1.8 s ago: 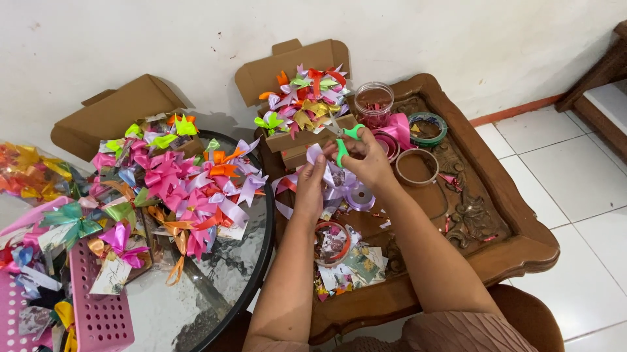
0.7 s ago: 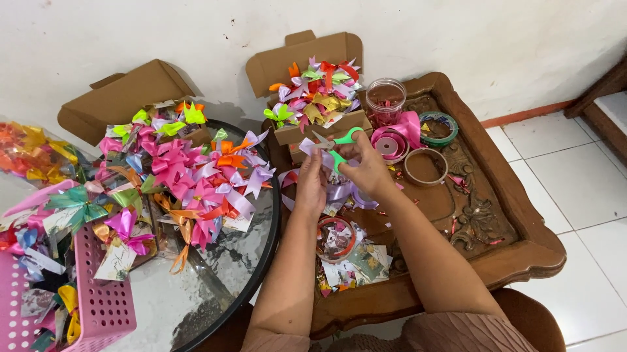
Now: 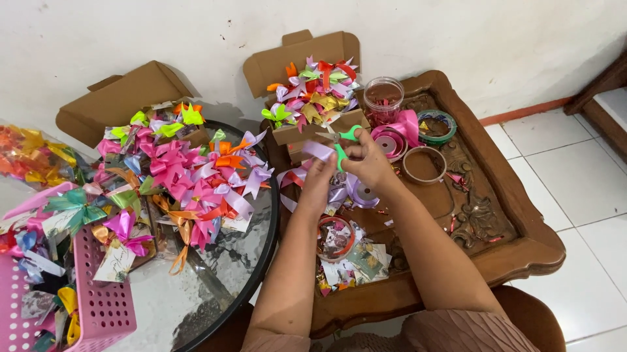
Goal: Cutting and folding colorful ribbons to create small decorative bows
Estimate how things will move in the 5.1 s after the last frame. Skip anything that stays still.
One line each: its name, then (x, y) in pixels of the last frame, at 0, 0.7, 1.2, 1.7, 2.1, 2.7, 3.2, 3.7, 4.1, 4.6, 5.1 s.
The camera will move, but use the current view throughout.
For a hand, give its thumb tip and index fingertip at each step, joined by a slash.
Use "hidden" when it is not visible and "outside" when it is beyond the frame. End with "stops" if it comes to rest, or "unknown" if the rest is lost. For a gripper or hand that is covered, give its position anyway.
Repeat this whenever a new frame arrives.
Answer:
green-handled scissors: (338, 140) (348, 143) (347, 140) (342, 140) (339, 158) (337, 154) (354, 142) (352, 136) (339, 146) (335, 153) (350, 139)
lavender satin ribbon: (319, 151) (305, 156) (307, 153) (308, 154) (304, 153) (306, 153) (310, 154) stops
left hand: (329, 160)/(334, 151) (280, 149)/(287, 131) (322, 149)/(332, 138) (327, 154)/(336, 154) (294, 148)/(306, 137) (294, 147)/(308, 138) (295, 149)/(306, 140) (301, 148)/(317, 143) (297, 148)/(312, 143) stops
right hand: (343, 164)/(348, 139) (359, 168)/(358, 146) (355, 165)/(354, 141) (352, 164)/(352, 141) (354, 180)/(348, 158) (343, 176)/(339, 154) (366, 158)/(370, 133) (353, 160)/(356, 138) (348, 166)/(350, 141) (350, 165)/(348, 147) (345, 164)/(352, 136)

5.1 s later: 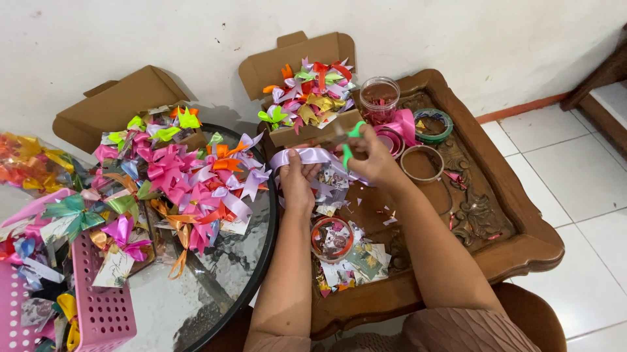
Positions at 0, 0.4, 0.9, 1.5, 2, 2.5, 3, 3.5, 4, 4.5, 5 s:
green-handled scissors: (346, 139) (345, 144) (339, 141) (342, 139) (344, 137) (343, 148) (327, 184) (323, 185) (321, 178) stops
lavender satin ribbon: (309, 154) (313, 158) (314, 156) (310, 159) (311, 158) (304, 153) (296, 154) (293, 153) (296, 154) stops
left hand: (289, 151)/(305, 146) (303, 151)/(319, 150) (299, 148)/(314, 138) (328, 160)/(324, 156) (330, 157)/(326, 155) (312, 151)/(311, 153) (301, 152)/(304, 156) (295, 151)/(300, 156) (301, 151)/(303, 155) (305, 153)/(306, 155) (306, 154)/(309, 158)
right hand: (342, 164)/(348, 135) (337, 164)/(342, 142) (342, 168)/(343, 139) (346, 164)/(350, 138) (347, 161)/(353, 136) (342, 164)/(344, 160) (330, 198)/(343, 204) (325, 199)/(338, 206) (319, 191)/(332, 199) stops

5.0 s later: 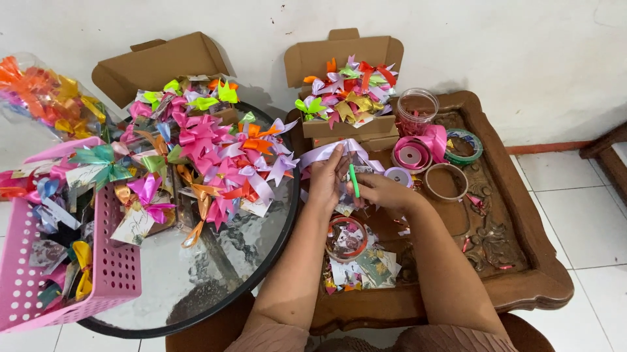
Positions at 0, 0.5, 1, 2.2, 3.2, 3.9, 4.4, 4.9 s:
green-handled scissors: (352, 173) (351, 173) (351, 170) (353, 169) (355, 168) (359, 164) (358, 162) (389, 148)
left hand: (340, 149)/(341, 154) (346, 134)/(353, 153) (340, 146)/(337, 143) (341, 155)/(337, 153) (342, 158)/(339, 159) (351, 155)/(346, 155) stops
right hand: (349, 184)/(355, 197) (349, 189)/(356, 206) (351, 187)/(357, 200) (353, 183)/(357, 204) (355, 181)/(362, 203) (360, 176)/(363, 203) (357, 176)/(365, 204) (375, 156)/(369, 153)

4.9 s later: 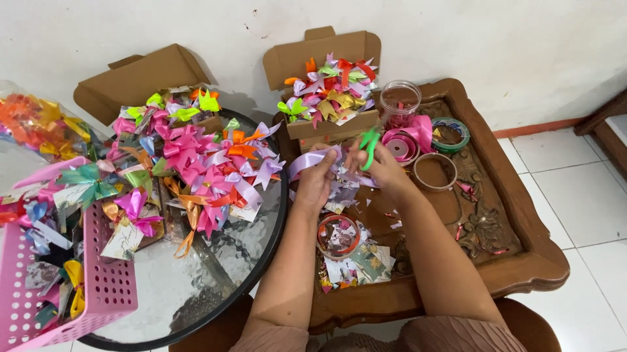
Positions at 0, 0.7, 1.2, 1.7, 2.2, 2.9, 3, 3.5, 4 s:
green-handled scissors: (370, 143) (364, 145) (366, 137) (361, 138) (367, 136) (396, 127) (398, 127) (430, 117) (381, 129)
lavender satin ribbon: (315, 156) (319, 156) (319, 155) (319, 155) (322, 156) (338, 154) (341, 155) (347, 179) (344, 177)
left hand: (334, 150)/(330, 150) (343, 153)/(338, 151) (345, 151)/(340, 149) (340, 146)/(337, 148) (348, 151)/(342, 152) (290, 145)/(294, 135) (289, 147)/(293, 137) (289, 145)/(308, 135) (328, 146)/(342, 138)
right hand: (356, 152)/(352, 149) (345, 159)/(362, 135) (351, 154)/(369, 137) (352, 160)/(365, 139) (350, 156)/(369, 136) (395, 147)/(410, 129) (399, 149)/(415, 130) (420, 134)/(442, 121) (376, 148)/(394, 124)

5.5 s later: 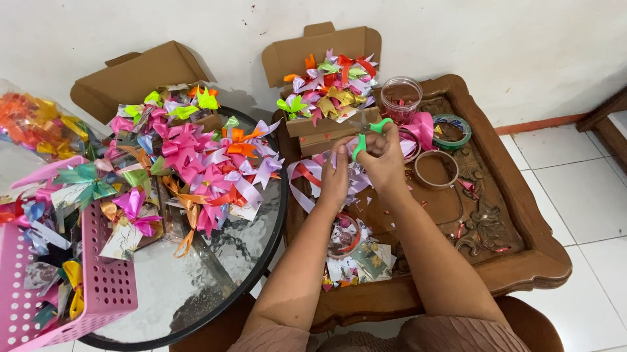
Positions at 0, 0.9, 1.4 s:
green-handled scissors: (365, 130) (337, 149) (358, 141)
lavender satin ribbon: (349, 153) (336, 151) (332, 158)
left hand: (344, 146)/(356, 139) (326, 152)/(336, 151) (326, 143)/(349, 140)
right hand: (355, 151)/(376, 130) (341, 167)/(349, 145) (350, 161)/(356, 134)

